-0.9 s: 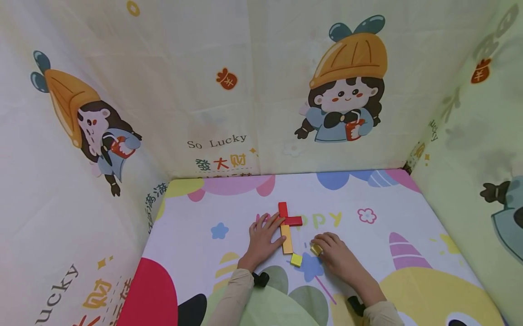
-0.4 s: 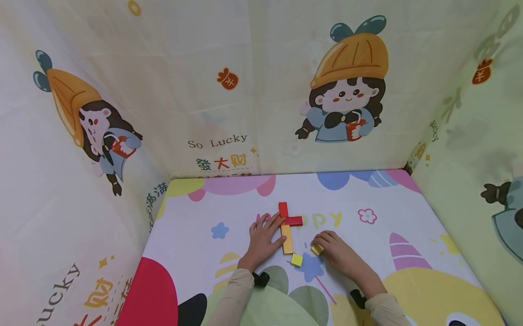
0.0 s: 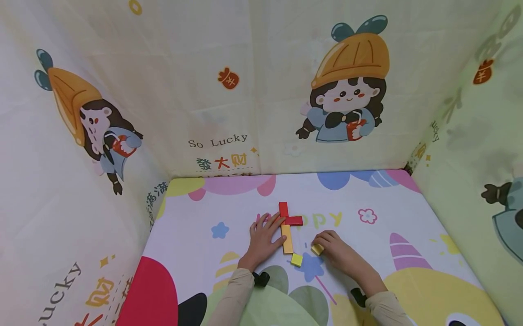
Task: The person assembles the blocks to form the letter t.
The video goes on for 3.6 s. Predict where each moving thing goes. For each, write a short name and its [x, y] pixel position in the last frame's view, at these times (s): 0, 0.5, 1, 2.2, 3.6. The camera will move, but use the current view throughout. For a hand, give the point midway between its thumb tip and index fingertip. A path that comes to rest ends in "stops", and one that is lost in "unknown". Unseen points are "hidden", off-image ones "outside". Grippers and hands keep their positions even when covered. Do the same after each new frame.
pale yellow rectangular block: [318, 248] [317, 251] [316, 256] [313, 261] [313, 261]
right hand: [318, 251] [318, 255] [315, 260] [311, 265] [314, 265]

